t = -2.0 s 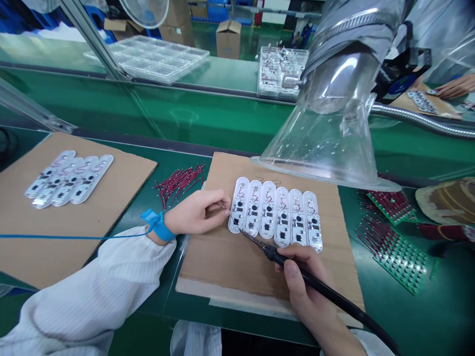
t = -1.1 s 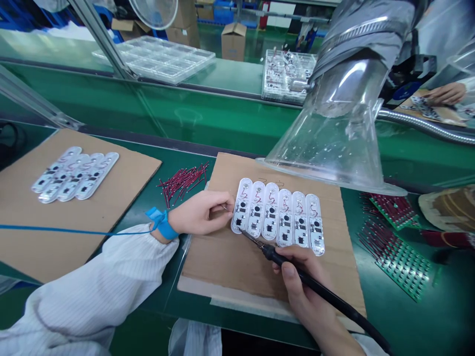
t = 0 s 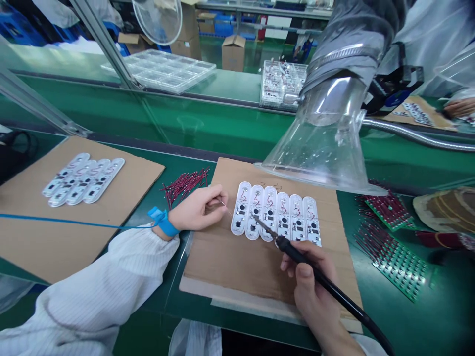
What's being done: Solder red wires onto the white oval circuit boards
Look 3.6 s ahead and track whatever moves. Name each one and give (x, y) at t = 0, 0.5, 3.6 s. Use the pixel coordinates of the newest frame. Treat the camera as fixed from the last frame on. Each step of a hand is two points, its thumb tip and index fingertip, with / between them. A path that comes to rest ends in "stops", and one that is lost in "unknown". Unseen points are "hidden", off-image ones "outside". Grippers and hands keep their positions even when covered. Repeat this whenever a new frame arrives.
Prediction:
black soldering iron: (304, 261) (379, 286) (373, 287)
left hand: (223, 208)/(221, 209) (213, 193)/(210, 191) (128, 184)/(123, 184)
right hand: (298, 262)/(289, 247) (364, 277)/(346, 266) (355, 286)/(348, 271)

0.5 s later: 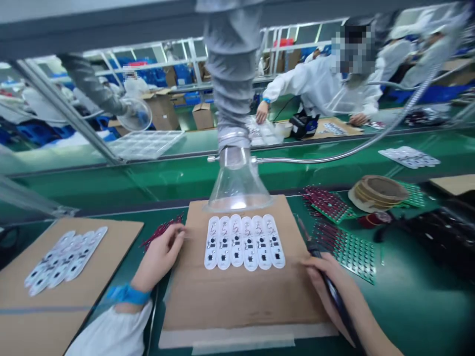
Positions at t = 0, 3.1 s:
left hand: (184, 232)/(184, 232) (108, 246)/(104, 249)
right hand: (310, 269)/(301, 265) (312, 280)/(308, 269)

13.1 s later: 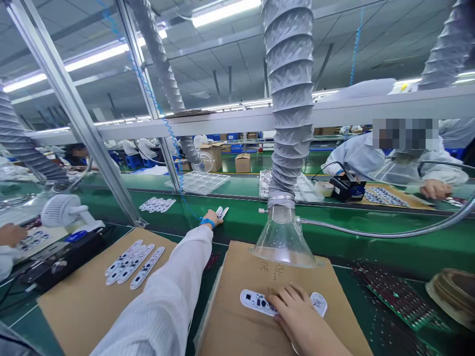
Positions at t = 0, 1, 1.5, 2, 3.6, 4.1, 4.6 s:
thin solder wire: hidden hidden hidden hidden outside (259, 282) (242, 316)
white oval circuit board: (219, 212) (247, 275) (235, 273) (265, 300) (265, 310) stops
white oval circuit board: (224, 213) (246, 284) (244, 275) (277, 307) (278, 316) stops
white oval circuit board: (263, 304) (294, 322) (284, 308) (291, 313) (292, 320) stops
white oval circuit board: (312, 314) (317, 329) (302, 313) (307, 316) (308, 324) stops
left hand: (223, 221)/(217, 217) (243, 279)/(232, 285) (236, 273)/(228, 285) (266, 309)/(255, 311) outside (262, 284)/(255, 284) (262, 283)/(258, 285)
right hand: (277, 307)/(263, 298) (298, 348)/(289, 316) (286, 338)/(281, 306) outside/(296, 323) outside unknown

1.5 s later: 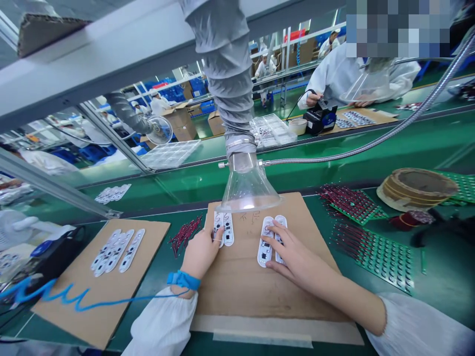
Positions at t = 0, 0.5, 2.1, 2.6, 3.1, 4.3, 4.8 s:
black soldering iron: hidden hidden hidden outside hidden (331, 257) (329, 255)
thin solder wire: hidden hidden (288, 285) (240, 229) (226, 259) stops
white oval circuit board: (219, 228) (248, 241) (246, 249) stops
white oval circuit board: (228, 227) (259, 242) (258, 249) stops
left hand: (220, 228)/(216, 239) (251, 246)/(242, 251) (278, 281)/(267, 294) (242, 230)/(237, 231) (241, 230)/(239, 232) (246, 235)/(245, 238) (244, 232)/(243, 235)
right hand: (269, 261)/(263, 240) (282, 271)/(275, 249) (299, 284)/(315, 306) outside unknown

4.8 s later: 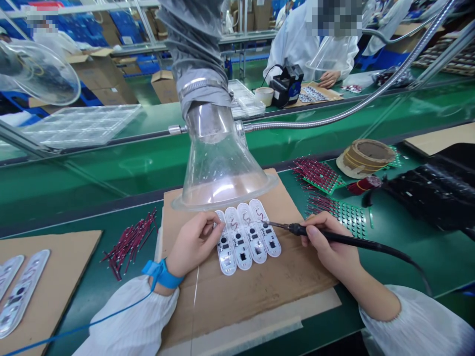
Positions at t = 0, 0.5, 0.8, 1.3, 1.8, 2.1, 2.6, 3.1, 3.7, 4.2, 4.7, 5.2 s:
black soldering iron: (318, 233) (315, 234) (318, 233) (306, 238) (304, 238) (301, 238) (304, 245) (289, 241) (289, 240) (284, 243) (283, 244) (268, 246)
thin solder wire: (199, 265) (200, 263) (198, 263) (198, 266) (198, 266) (198, 267) (187, 265) (188, 266) (187, 266) (188, 268) (181, 266) (183, 265)
left hand: (218, 223)/(218, 226) (218, 223)/(219, 226) (213, 220)/(213, 222) (216, 222)/(217, 226) (214, 221)/(215, 225) (216, 222)/(217, 226) (202, 221)/(203, 225) (208, 224)/(208, 227) (205, 223)/(206, 227) (210, 225)/(211, 230) (200, 224)/(199, 226) (202, 225)/(202, 228)
right hand: (307, 226)/(304, 230) (303, 226)/(302, 231) (311, 222)/(307, 232) (294, 228)/(293, 236) (291, 231)/(290, 236) (286, 231)/(286, 236) (288, 233)/(290, 238) (277, 234)/(277, 238) (279, 233)/(279, 238) (269, 239)/(270, 239) (273, 234)/(274, 240) (256, 240)/(259, 244)

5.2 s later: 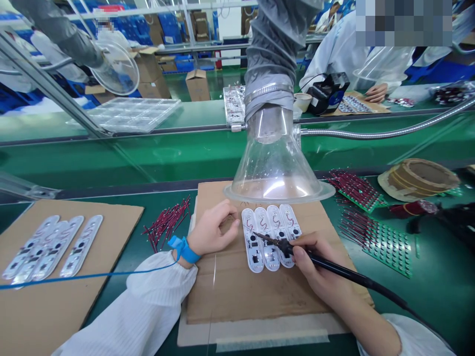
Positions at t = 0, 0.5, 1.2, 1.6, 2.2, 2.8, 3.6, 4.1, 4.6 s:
black soldering iron: (306, 253) (311, 253) (299, 255) (346, 255) (351, 292) (403, 306) (399, 307) (388, 307) (384, 304)
thin solder wire: (216, 254) (216, 254) (215, 255) (223, 259) (284, 275) (264, 248) (269, 249) stops
left hand: (235, 220)/(235, 223) (233, 220)/(234, 224) (234, 222)/(235, 225) (242, 221)/(245, 226) (274, 267)/(272, 272) (258, 240)/(259, 244) (265, 245)/(264, 250) stops
right hand: (294, 245)/(291, 250) (298, 245)/(296, 248) (286, 247)/(286, 249) (334, 254)/(323, 249) (337, 280)/(327, 289) (387, 294)/(380, 295) (377, 292)/(372, 293) (371, 293)/(364, 293) (363, 292)/(360, 290)

